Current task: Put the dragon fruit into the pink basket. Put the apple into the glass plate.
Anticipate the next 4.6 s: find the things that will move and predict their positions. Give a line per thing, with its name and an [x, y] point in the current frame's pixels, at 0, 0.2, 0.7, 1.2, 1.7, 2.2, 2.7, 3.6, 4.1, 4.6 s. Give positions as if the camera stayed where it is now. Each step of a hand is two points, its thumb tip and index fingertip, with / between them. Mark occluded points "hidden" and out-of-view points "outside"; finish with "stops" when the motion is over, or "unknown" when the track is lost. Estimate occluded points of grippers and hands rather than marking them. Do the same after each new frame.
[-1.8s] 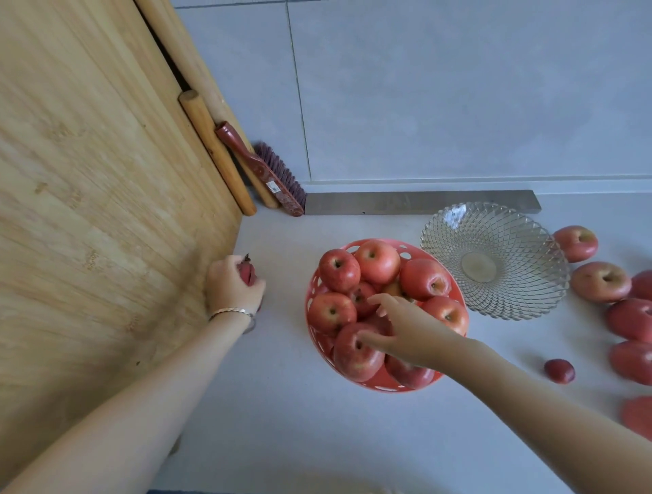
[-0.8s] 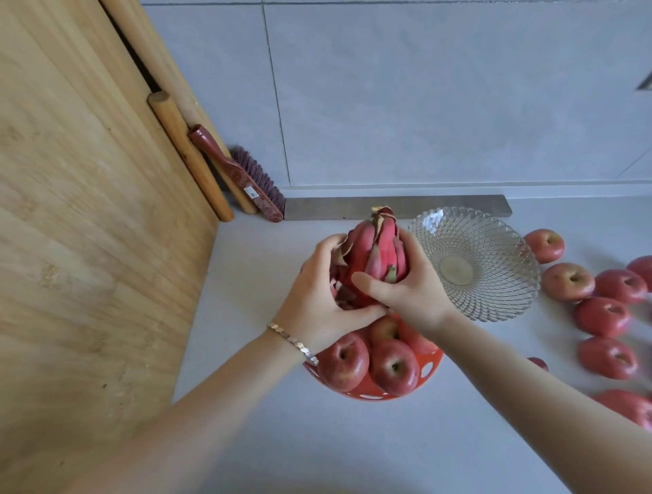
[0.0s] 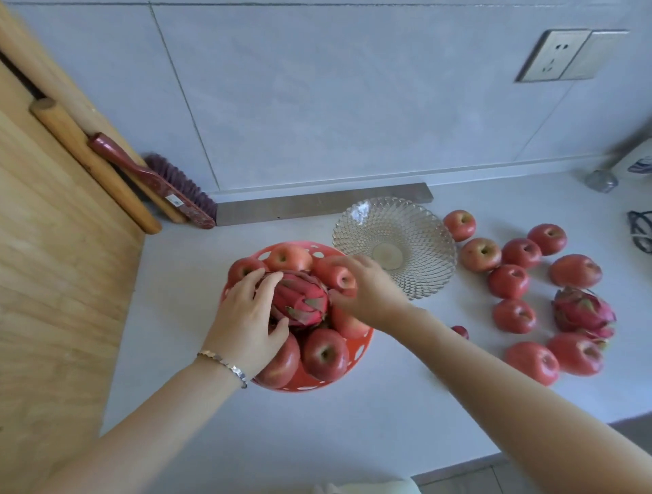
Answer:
pink basket: [297, 318] [297, 318] [297, 318] [297, 318] [297, 318] [297, 318] [297, 318] [297, 318] [289, 291] [264, 231]
small red plum: [459, 333] [459, 333] [465, 356] [416, 362] [365, 303] [340, 286] [341, 281] [298, 205] stops
small red plum: hidden [462, 383] [464, 387] [391, 333] [261, 318] [263, 318] [257, 317] [228, 223] stops
left hand: [282, 321]/[277, 276] [334, 309]/[332, 289] [358, 327]/[357, 313] [388, 375]/[390, 315] [278, 325]/[260, 289] [283, 322]/[264, 299] [264, 319]/[253, 305] [227, 330]/[234, 357] [229, 302]/[251, 326] [211, 233]/[229, 246]
right hand: [325, 292]/[326, 264] [438, 306]/[443, 288] [456, 373]/[462, 362] [375, 324]/[381, 341] [351, 318]/[348, 297] [332, 300]/[332, 273] [338, 301]/[339, 266] [370, 315]/[366, 338] [357, 291]/[340, 313] [317, 237]/[307, 253]

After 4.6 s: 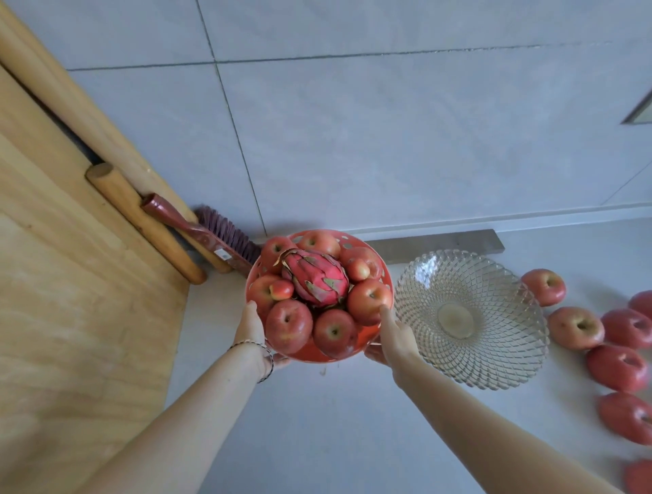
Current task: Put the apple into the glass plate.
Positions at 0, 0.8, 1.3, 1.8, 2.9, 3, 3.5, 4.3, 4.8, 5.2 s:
glass plate: [472, 319] [472, 319] [483, 324] [505, 400] [521, 411] stops
red apple: [640, 477] [640, 477] [640, 477] [640, 477] [571, 401] [515, 383] [515, 395] [520, 396] stops
red apple: [628, 418] [628, 418] [628, 418] [628, 418] outside outside [573, 356] [531, 353] stops
red apple: [616, 367] [616, 367] [616, 367] [616, 367] [616, 367] [616, 367] [616, 367] [603, 352] [623, 357] [541, 446]
left hand: [263, 302]/[279, 312] [442, 397]/[446, 401] [472, 376]/[494, 379] [479, 463]/[486, 466] [605, 440]/[572, 373] [547, 418]/[517, 360] [549, 427]/[502, 360] [527, 405]/[483, 371] [524, 404]/[493, 382] [524, 400]/[492, 380]
right hand: [380, 307]/[368, 324] [510, 412]/[498, 405] [629, 395]/[617, 388] outside/[638, 385] outside outside [557, 372]/[559, 330] [599, 357]/[612, 332] [616, 377]/[633, 336] [542, 471]/[546, 418]

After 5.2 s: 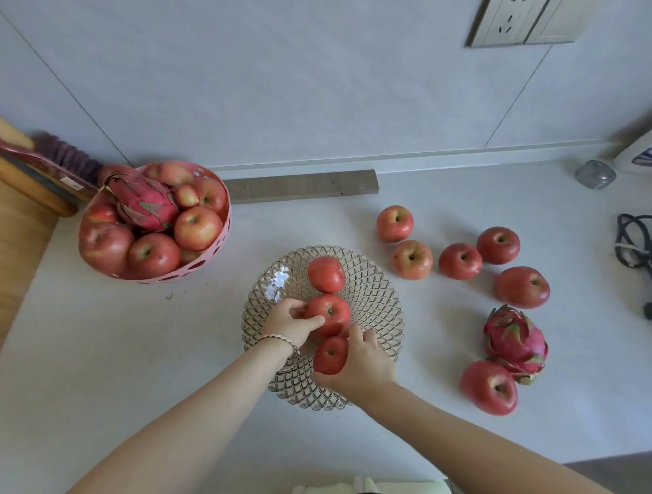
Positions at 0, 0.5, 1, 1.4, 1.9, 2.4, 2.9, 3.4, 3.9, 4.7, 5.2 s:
yellow-red apple: [412, 260] [412, 260] [412, 260] [412, 260] [412, 260] [412, 260] [412, 260] [387, 293] [302, 301] [283, 307] [285, 309]
red apple: [461, 262] [461, 262] [461, 262] [461, 262] [461, 262] [461, 262] [461, 262] [461, 262] [441, 257] [354, 281] [350, 279]
left hand: [323, 318]/[309, 303] [325, 321]/[310, 307] [324, 321]/[309, 308] [323, 319]/[309, 311] [324, 318]/[310, 310] [322, 317]/[310, 307] [350, 281]/[349, 261] [401, 265]/[390, 267] [331, 315]/[302, 282] [301, 332]/[283, 289] [297, 334]/[283, 282]
right hand: [310, 373]/[343, 334] [308, 370]/[340, 335] [301, 367]/[346, 328] [327, 263]/[339, 249] [311, 282]/[308, 263] [323, 264]/[326, 241] [406, 279]/[402, 240] [420, 303]/[403, 240] [429, 278]/[437, 238] [364, 293]/[338, 254] [365, 291]/[334, 251]

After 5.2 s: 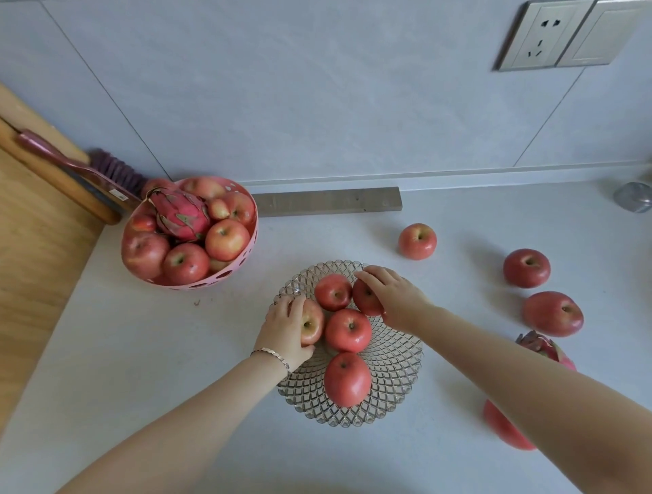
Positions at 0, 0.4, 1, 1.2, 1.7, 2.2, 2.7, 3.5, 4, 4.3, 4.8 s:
red apple: [347, 380] [347, 380] [347, 380] [347, 380] [347, 378] [354, 375] [363, 377] [369, 386] stops
red apple with yellow top: [417, 241] [417, 241] [409, 233] [379, 257] [303, 367] [313, 370] [318, 369] [315, 367] stops
red apple: [507, 426] [507, 426] [507, 426] [507, 426] [507, 426] [507, 426] [507, 426] [497, 409] [396, 334] [396, 341] [396, 348]
left hand: [315, 347]/[304, 295] [324, 319]/[323, 273] [338, 275]/[338, 238] [378, 314]/[380, 239] [318, 397]/[303, 342] [326, 391]/[314, 336] [328, 395]/[316, 337] [380, 402]/[369, 354] [376, 393]/[377, 342] [379, 396]/[373, 343] [355, 353]/[325, 304]
right hand: [385, 308]/[355, 267] [409, 273]/[392, 225] [393, 248]/[408, 215] [357, 282]/[370, 231] [332, 391]/[357, 332] [344, 397]/[359, 340] [354, 398]/[358, 342] [496, 435]/[473, 370] [384, 352]/[385, 302] [392, 358]/[389, 311] [383, 376]/[392, 314]

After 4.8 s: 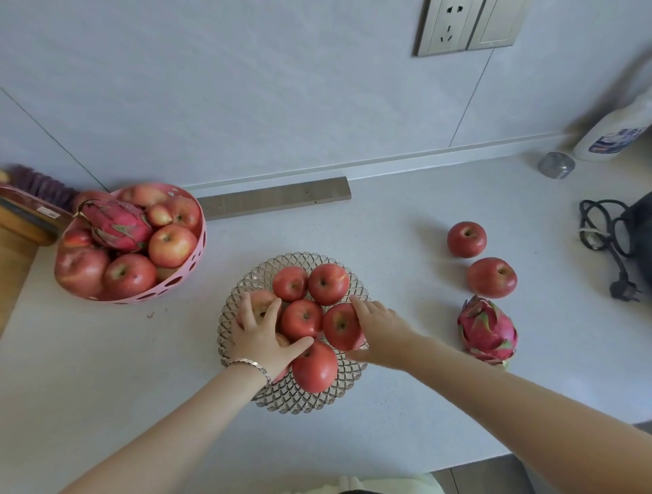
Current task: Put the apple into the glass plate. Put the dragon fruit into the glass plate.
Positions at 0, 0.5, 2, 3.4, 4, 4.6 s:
glass plate: [295, 332] [295, 332] [295, 332] [295, 332] [295, 336] [309, 327]
red apple: [491, 278] [485, 271] [292, 279] [285, 283] [277, 293] [277, 293]
dragon fruit: [487, 330] [487, 330] [487, 330] [312, 321] [329, 294] [329, 294]
left hand: [312, 340]/[280, 297] [312, 344]/[274, 292] [316, 292]/[300, 250] [292, 307]/[287, 262] [259, 275]/[240, 287] [237, 285]/[219, 309]
right hand: [340, 357]/[346, 298] [471, 277]/[484, 254] [422, 309]/[419, 294] [281, 327]/[331, 280] [350, 299]/[380, 309] [387, 244]/[403, 238]

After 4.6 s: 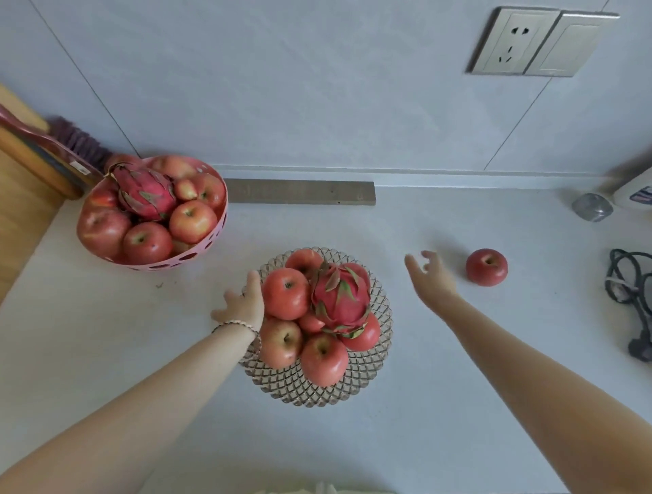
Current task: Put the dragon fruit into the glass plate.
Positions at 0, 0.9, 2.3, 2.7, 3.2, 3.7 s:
glass plate: [314, 327] [314, 327] [314, 327] [314, 327] [314, 326] [298, 252]
red apple: [486, 267] [386, 245] [301, 340] stops
left hand: [251, 272]/[228, 292] [349, 288]/[334, 210] [314, 358]/[307, 303] [313, 368]/[302, 318] [282, 320]/[255, 335] [267, 234]/[250, 254]
right hand: [406, 257]/[423, 254] [378, 229]/[381, 227] [348, 326]/[362, 287] [350, 342]/[370, 312] [341, 325]/[374, 328] [317, 242]/[349, 260]

